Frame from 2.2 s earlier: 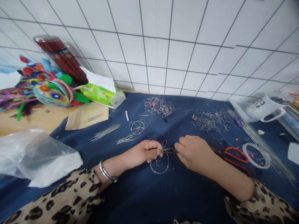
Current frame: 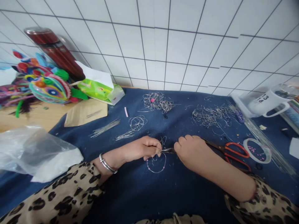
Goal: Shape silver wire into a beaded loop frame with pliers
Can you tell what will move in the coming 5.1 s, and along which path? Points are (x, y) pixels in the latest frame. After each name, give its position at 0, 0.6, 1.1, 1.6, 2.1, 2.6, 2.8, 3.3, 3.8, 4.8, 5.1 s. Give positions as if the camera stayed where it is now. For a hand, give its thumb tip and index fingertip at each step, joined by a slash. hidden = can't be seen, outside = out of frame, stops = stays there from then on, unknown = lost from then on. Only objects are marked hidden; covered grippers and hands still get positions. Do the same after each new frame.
beaded silver wire loop frame: (157, 159) (158, 158) (158, 153) stops
dark needle-nose pliers: (171, 150) (172, 149) (172, 144) (172, 145) (171, 146) (171, 146) (171, 147) (172, 146) (172, 147) stops
left hand: (160, 152)/(161, 157) (160, 151)/(160, 155) (159, 144)/(160, 148) (160, 145)/(160, 149) (158, 148)/(160, 151) stops
right hand: (182, 148)/(182, 152) (180, 148)/(182, 150) (175, 147)/(177, 140) (176, 146)/(181, 144) (175, 148)/(181, 146) (174, 149)/(181, 147) (174, 149)/(181, 147) (175, 147)/(181, 146) (176, 148)/(182, 146) (173, 150)/(180, 149) (173, 151)/(179, 150)

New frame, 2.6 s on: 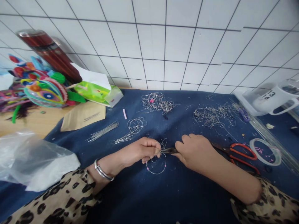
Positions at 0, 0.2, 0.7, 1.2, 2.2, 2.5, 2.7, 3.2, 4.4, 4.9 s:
right hand: (175, 153)/(183, 150) (175, 152)/(183, 150) (176, 151)/(183, 149) (178, 151)/(184, 150) (174, 153)/(182, 152) (174, 155)/(180, 153) (173, 156)/(180, 154) (173, 158)/(182, 158) (172, 155)/(184, 158) (172, 154)/(182, 156)

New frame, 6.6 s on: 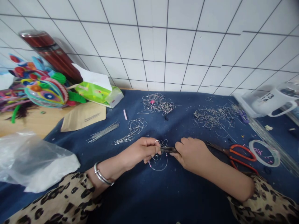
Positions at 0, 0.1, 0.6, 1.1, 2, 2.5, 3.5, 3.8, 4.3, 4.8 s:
beaded silver wire loop frame: (158, 157) (159, 157) (160, 156) (161, 156) (162, 155) stops
right hand: (174, 153)/(180, 152) (173, 153)/(180, 152) (174, 153)/(181, 151) (174, 152)/(181, 150) (177, 150)/(183, 151) (178, 150)/(183, 151) (174, 151)/(181, 150) (175, 150)/(180, 149) (176, 147)/(182, 147) (181, 147)/(184, 150)

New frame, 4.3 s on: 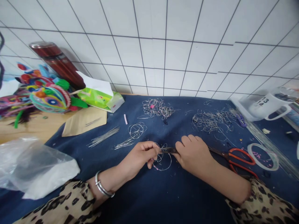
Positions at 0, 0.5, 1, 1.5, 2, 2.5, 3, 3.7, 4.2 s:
right hand: (175, 151)/(181, 151) (180, 151)/(183, 153) (177, 154)/(182, 152) (176, 155)/(182, 153) (175, 155)/(181, 154) (174, 157)/(180, 156) (173, 159)/(180, 157) (172, 158)/(180, 156) (172, 153)/(182, 156)

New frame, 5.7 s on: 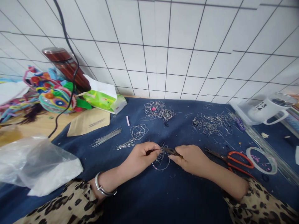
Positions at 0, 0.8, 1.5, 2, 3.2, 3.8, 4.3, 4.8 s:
left hand: (160, 151)/(162, 155) (160, 151)/(161, 155) (160, 150)/(161, 155) (159, 152)/(160, 157) (159, 153)/(161, 159) (158, 154)/(161, 160) (159, 154)/(160, 161) (160, 152)/(162, 157)

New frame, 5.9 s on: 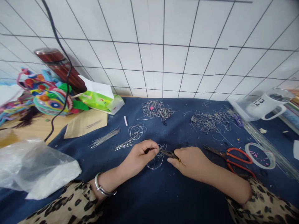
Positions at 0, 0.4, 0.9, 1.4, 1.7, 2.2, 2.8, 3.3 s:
left hand: (157, 149)/(159, 153) (158, 150)/(159, 154) (158, 155)/(159, 158) (158, 154)/(159, 157) (158, 154)/(159, 156) (159, 153)/(159, 154) (160, 155)/(159, 158) (160, 153)/(160, 155)
right hand: (171, 159)/(179, 161) (175, 155)/(180, 154) (175, 155)/(180, 154) (173, 155)/(179, 154) (173, 156)/(178, 154) (172, 156)/(177, 154) (170, 158)/(177, 157) (170, 158)/(178, 160)

